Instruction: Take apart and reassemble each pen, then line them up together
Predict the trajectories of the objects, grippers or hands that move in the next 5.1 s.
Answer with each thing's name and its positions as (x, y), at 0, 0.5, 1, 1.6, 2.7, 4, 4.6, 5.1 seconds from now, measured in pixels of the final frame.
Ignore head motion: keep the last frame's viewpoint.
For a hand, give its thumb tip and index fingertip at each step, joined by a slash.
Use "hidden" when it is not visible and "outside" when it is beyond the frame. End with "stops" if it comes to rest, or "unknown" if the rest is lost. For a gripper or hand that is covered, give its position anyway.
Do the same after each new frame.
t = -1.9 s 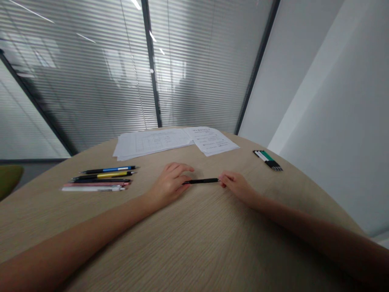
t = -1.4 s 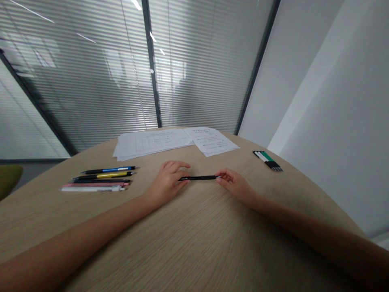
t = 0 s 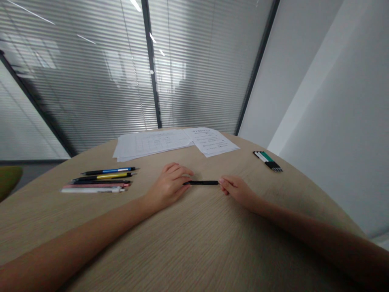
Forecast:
black pen: (202, 182) (205, 183) (204, 186) (204, 182) (256, 159) stops
right hand: (220, 181)/(226, 192) (220, 178)/(225, 193) (214, 190)/(207, 187) (219, 187)/(212, 184) (264, 166)/(262, 165) stops

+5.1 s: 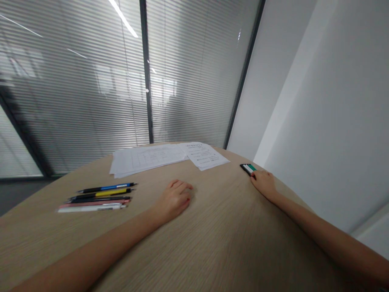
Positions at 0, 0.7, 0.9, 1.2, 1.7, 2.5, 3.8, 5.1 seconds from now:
black pen: (247, 171) (246, 171) (247, 171) (246, 172) (247, 172) (246, 171) (242, 183) (253, 171)
right hand: (253, 177)/(252, 177) (251, 174)/(249, 172) (253, 178)/(253, 177) (255, 179)/(253, 176) (255, 175)/(255, 176) (247, 173)/(245, 171) (246, 150)/(250, 178) (249, 171)/(246, 163)

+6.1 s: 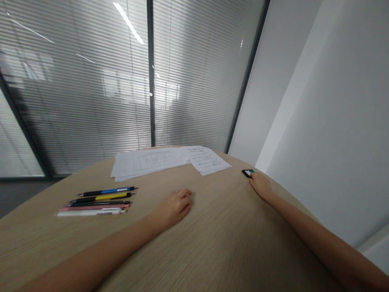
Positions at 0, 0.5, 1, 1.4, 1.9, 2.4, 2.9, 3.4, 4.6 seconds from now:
black pen: (249, 176) (248, 176) (251, 179) (251, 179) (251, 179) (251, 179) (250, 182) (247, 183) (243, 184)
bunch of green, white and black pens: (250, 172) (250, 172) (257, 177) (253, 176) (252, 174) (251, 173) (247, 175) (245, 177) (241, 177)
right hand: (251, 178)/(250, 178) (251, 177)/(251, 176) (259, 171)/(255, 172) (254, 174)/(250, 171) (254, 175)/(249, 172) (248, 176)/(248, 171) (250, 180)/(243, 173) (252, 184)/(238, 177) (241, 178)/(237, 173)

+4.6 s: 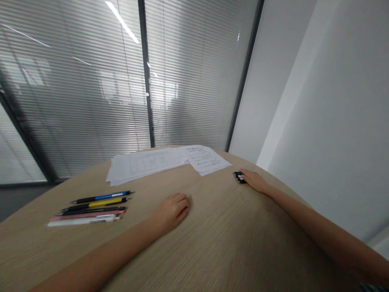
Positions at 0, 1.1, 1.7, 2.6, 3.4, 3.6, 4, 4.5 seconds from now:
blue pen with black grip: (103, 197) (103, 197) (103, 197) (103, 197) (103, 197) (103, 197) (103, 197) (84, 204)
left hand: (187, 208)/(188, 211) (188, 209)/(188, 213) (188, 208)/(188, 212) (188, 208)/(188, 212) (188, 209)/(188, 213) (186, 207)/(187, 211) (186, 211)/(184, 210) (141, 187)/(142, 191)
right hand: (242, 177)/(238, 171) (266, 160)/(252, 163) (252, 177)/(247, 169) (245, 187)/(231, 173) (228, 198)/(221, 184) (215, 216)/(210, 197) (212, 221)/(205, 205) (211, 221)/(205, 204)

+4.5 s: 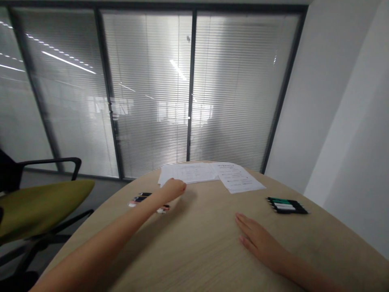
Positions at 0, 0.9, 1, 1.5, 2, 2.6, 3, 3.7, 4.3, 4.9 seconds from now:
blue pen with black grip: (148, 194) (174, 174) (178, 170) (218, 202) (224, 216) (225, 219) (202, 203) (194, 199) stops
left hand: (181, 190)/(181, 194) (173, 178)/(175, 177) (180, 171)/(179, 168) (209, 197)/(209, 196) (217, 209)/(218, 207) (220, 207)/(218, 207) (206, 184)/(205, 188) (197, 169)/(192, 187) (194, 168)/(189, 185) (193, 170)/(189, 186)
right hand: (240, 238)/(234, 220) (240, 238)/(234, 220) (240, 238)/(234, 220) (246, 224)/(238, 213) (243, 239)/(244, 244) (240, 250)/(240, 252) (241, 247)/(233, 241) (242, 250)/(231, 235) stops

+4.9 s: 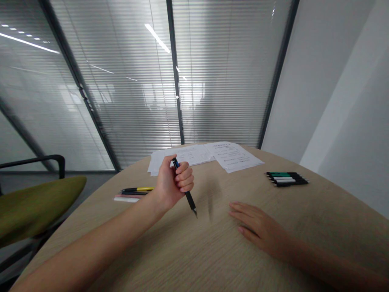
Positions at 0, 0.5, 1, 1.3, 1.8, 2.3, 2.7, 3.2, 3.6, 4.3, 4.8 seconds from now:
blue pen with black grip: (185, 186) (211, 198) (217, 205) (219, 199) (226, 191) (227, 192) (229, 195) (229, 193) stops
left hand: (179, 154)/(175, 173) (198, 169)/(204, 182) (215, 199)/(211, 194) (211, 183)/(214, 190) (211, 196)/(213, 193) (208, 194)/(209, 193) (213, 201)/(209, 203) (214, 194)/(209, 200) (214, 194)/(209, 199) (212, 193)/(208, 197) (212, 190)/(207, 197)
right hand: (240, 228)/(228, 215) (237, 234)/(228, 221) (238, 227)/(237, 228) (243, 217)/(243, 222) (252, 194)/(251, 194) (249, 195)/(248, 197) (250, 193)/(251, 197) (248, 204)/(252, 205) (254, 187)/(254, 203) (252, 189)/(252, 205) (249, 194)/(247, 190)

